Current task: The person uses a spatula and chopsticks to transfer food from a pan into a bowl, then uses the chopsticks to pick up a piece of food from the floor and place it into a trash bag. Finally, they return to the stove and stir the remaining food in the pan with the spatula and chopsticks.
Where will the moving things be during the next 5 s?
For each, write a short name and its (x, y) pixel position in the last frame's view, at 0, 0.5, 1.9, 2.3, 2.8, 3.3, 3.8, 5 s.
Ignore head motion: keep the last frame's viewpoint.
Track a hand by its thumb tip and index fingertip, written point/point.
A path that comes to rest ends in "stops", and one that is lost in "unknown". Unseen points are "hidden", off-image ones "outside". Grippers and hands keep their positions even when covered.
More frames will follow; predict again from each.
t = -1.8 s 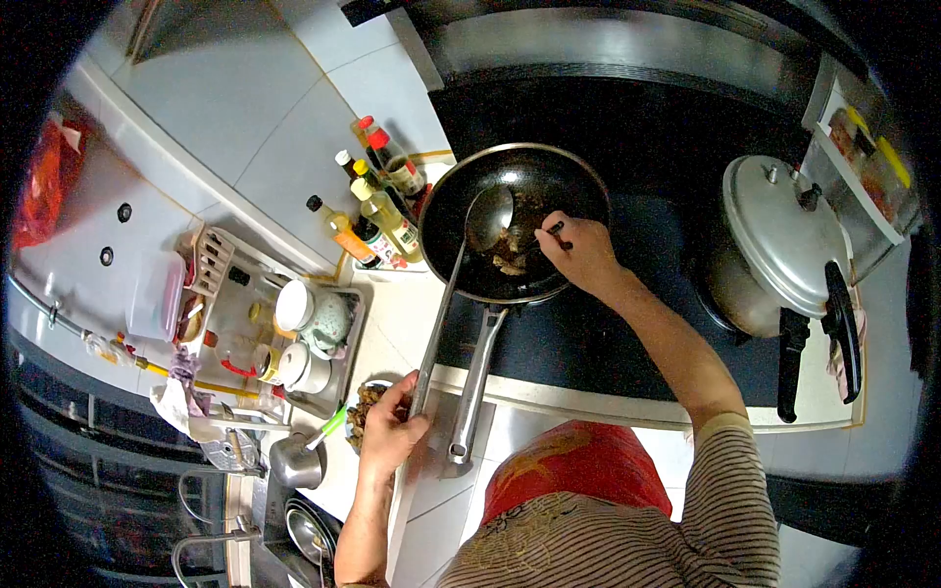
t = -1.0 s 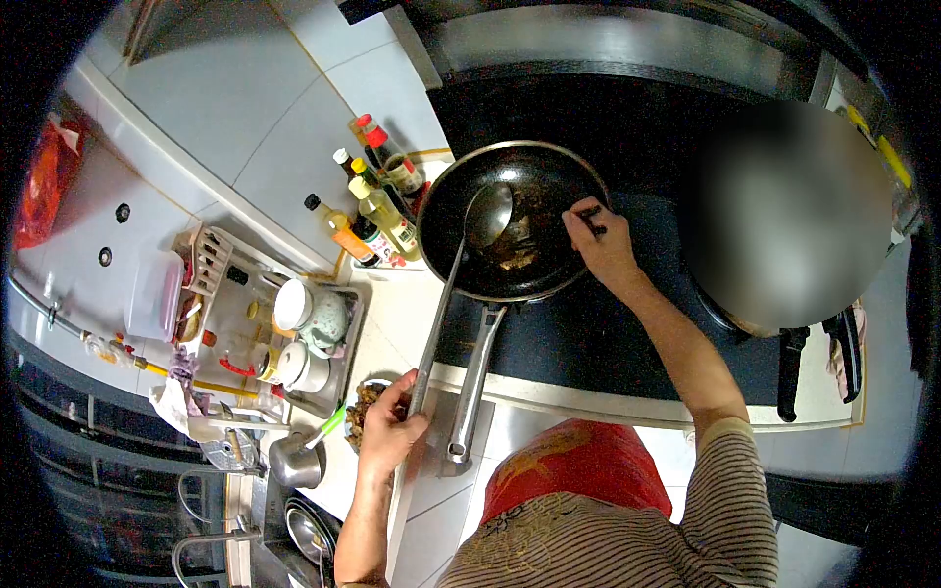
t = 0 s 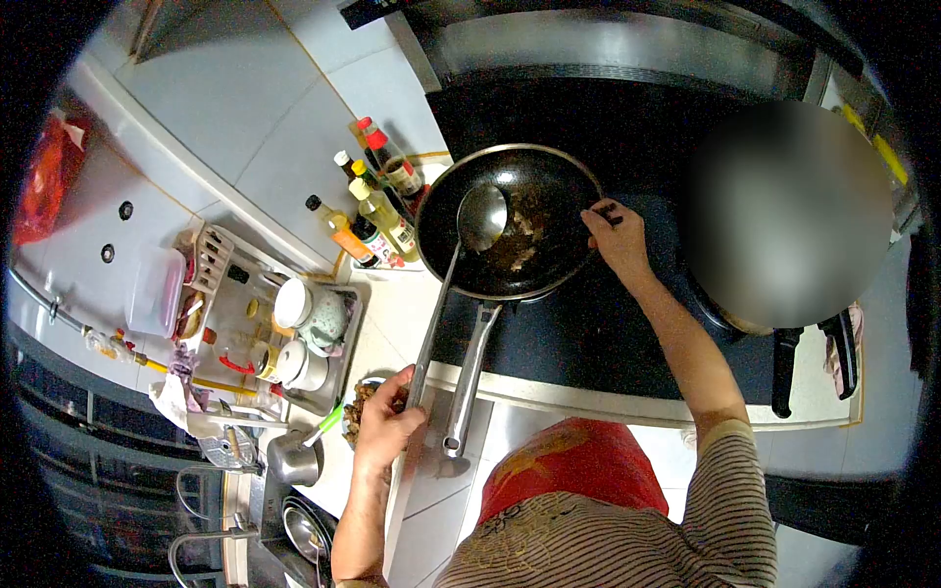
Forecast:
long-handled metal ladle spatula: (444, 290) (455, 298) (463, 298) (463, 298) (463, 298) (463, 298) (463, 298) (446, 276)
pair of black chopsticks: (576, 219) (583, 218) (572, 212) (577, 219) (547, 224) (308, 383) (293, 386) (562, 200)
piece of browned meat: hidden hidden (488, 225) (505, 215) (482, 240) (297, 422) hidden hidden
left hand: (420, 415)/(415, 373) (407, 377)/(423, 348) (356, 465)/(366, 453) (342, 480)/(351, 467) (341, 497)/(347, 489) (342, 516)/(346, 508) (349, 522)/(356, 513) (404, 381)/(403, 349)
right hand: (584, 213)/(589, 217) (619, 196)/(620, 207) (624, 199)/(624, 209) (640, 216)/(635, 221) (610, 199)/(608, 216) (298, 353)/(312, 358) (291, 368)/(301, 371) (561, 189)/(571, 187)

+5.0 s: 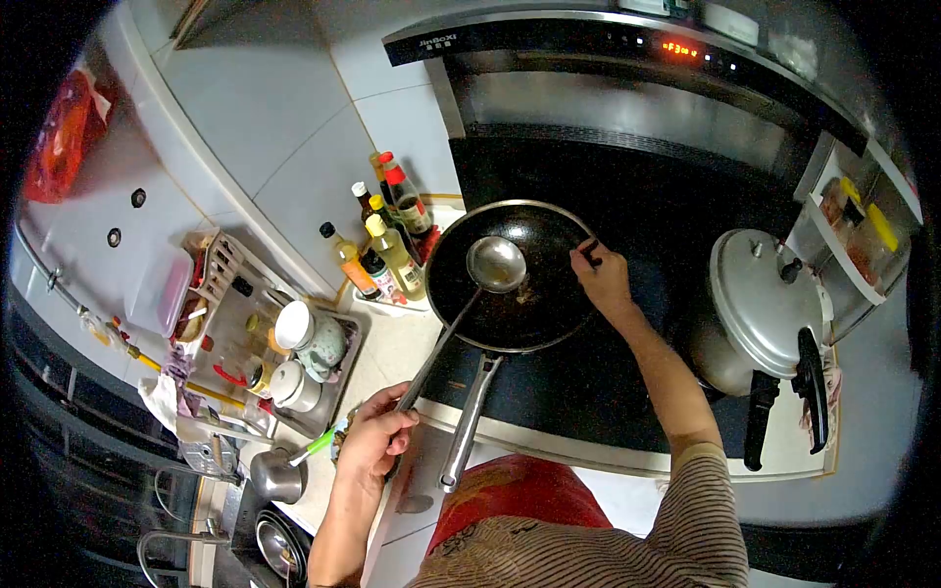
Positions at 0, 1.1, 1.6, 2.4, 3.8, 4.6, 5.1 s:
long-handled metal ladle spatula: (454, 323) (453, 352) (432, 350) (443, 329) (443, 335) stops
pair of black chopsticks: (569, 265) (588, 272) (550, 292) (583, 279) (575, 281) (573, 274) (570, 274)
left hand: (412, 420)/(411, 389) (381, 465)/(381, 428) (357, 456)/(367, 427) (395, 442)/(393, 405) (400, 456)/(400, 417) (407, 455)/(404, 418) (415, 457)/(412, 421)
right hand: (570, 254)/(579, 253) (613, 252)/(613, 262) (573, 291)/(575, 287) (588, 266)/(592, 267) (585, 271)/(589, 279) (578, 265)/(583, 266) (573, 266)/(577, 266)

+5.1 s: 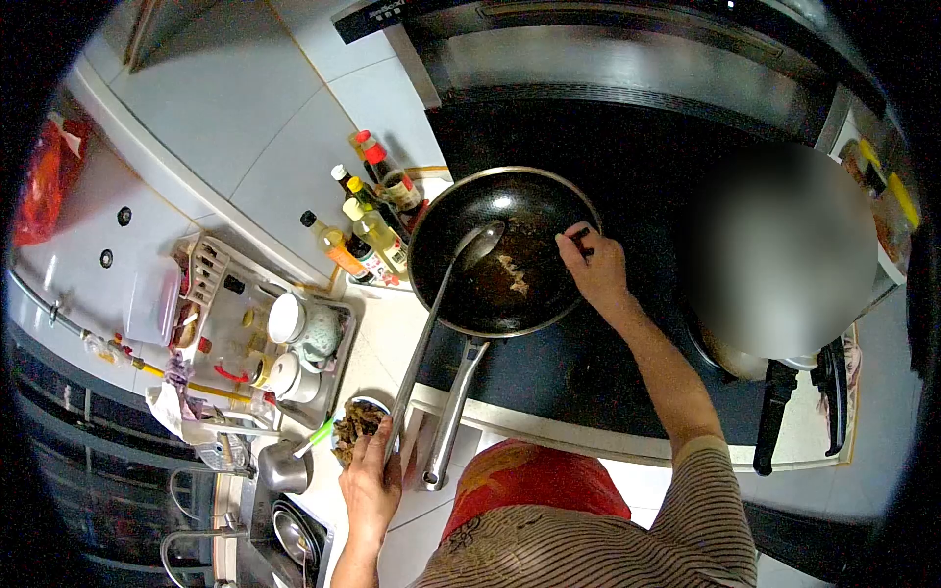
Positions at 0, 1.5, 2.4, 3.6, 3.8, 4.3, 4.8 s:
long-handled metal ladle spatula: (428, 323) (430, 325) (459, 334) (461, 337) (462, 335) (424, 336) (402, 355)
pair of black chopsticks: (557, 248) (552, 253) (568, 258) (578, 285) (582, 282) (573, 269) (560, 268)
left hand: (393, 457)/(386, 421) (395, 459)/(393, 422) (419, 451)/(416, 431) (421, 448)/(404, 426) (430, 437)/(416, 421) (390, 441)/(395, 428) (375, 452)/(380, 436)
right hand: (559, 240)/(566, 240) (553, 246)/(558, 243) (569, 249)/(574, 251) (584, 284)/(591, 282) (585, 279)/(591, 281) (580, 268)/(585, 266) (569, 254)/(578, 257)

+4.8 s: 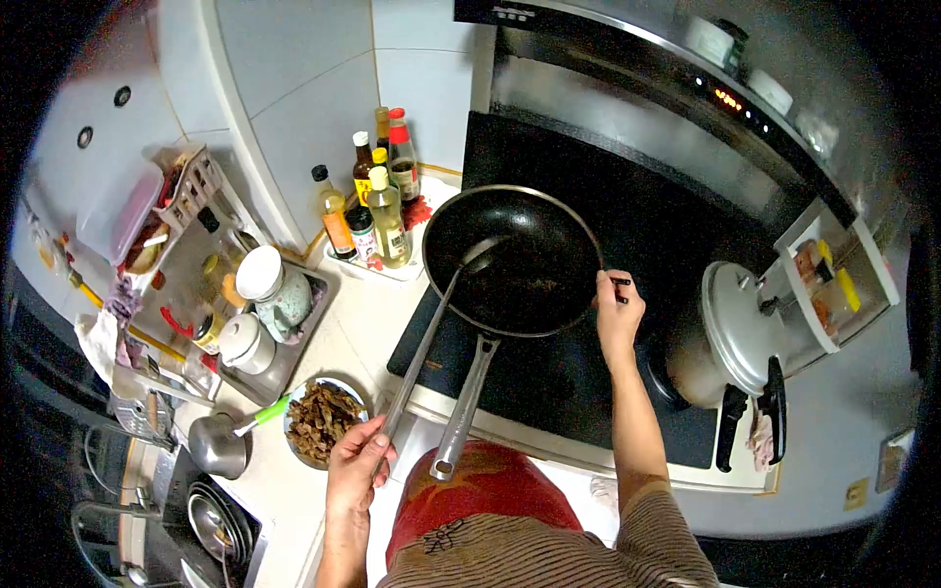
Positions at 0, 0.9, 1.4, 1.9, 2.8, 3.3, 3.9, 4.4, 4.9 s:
long-handled metal ladle spatula: (428, 334) (420, 342) (423, 335) (422, 334) (421, 340) (420, 340) (421, 338) (427, 332) (453, 330)
small clump of fried food scraps: (538, 284) (514, 294) (526, 281) (526, 281) (513, 291) (528, 292) (529, 290) (528, 284) (536, 280)
left hand: (382, 435)/(382, 419) (349, 439)/(355, 425) (356, 440)/(359, 424) (359, 436)/(362, 422) (361, 446)/(363, 429) (362, 446)/(364, 429) (359, 444)/(361, 429) (375, 421)/(372, 398) (398, 412)/(391, 382)
right hand: (601, 273)/(604, 277) (614, 267)/(612, 276) (626, 254)/(626, 260) (619, 258)/(621, 263) (606, 261)/(604, 264) (630, 269)/(632, 278) (608, 251)/(611, 259) (626, 266)/(622, 272) (650, 271)/(642, 272)

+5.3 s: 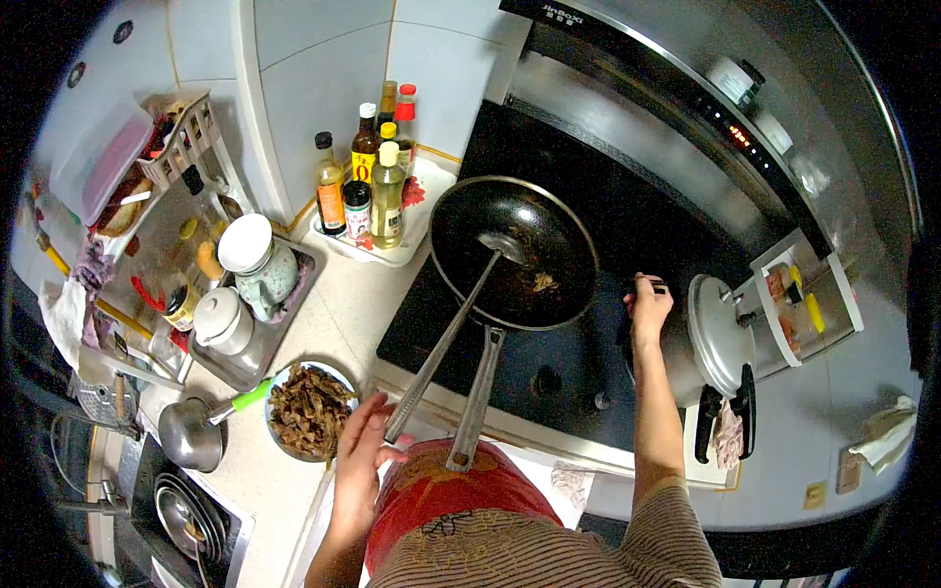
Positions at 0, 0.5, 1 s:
pair of black chopsticks: (606, 284) (588, 290) (587, 290)
left hand: (376, 417)/(383, 399) (320, 469)/(329, 465) (294, 458)/(316, 452)
right hand: (641, 274)/(638, 278) (623, 277)/(619, 283) (623, 279)/(619, 287)

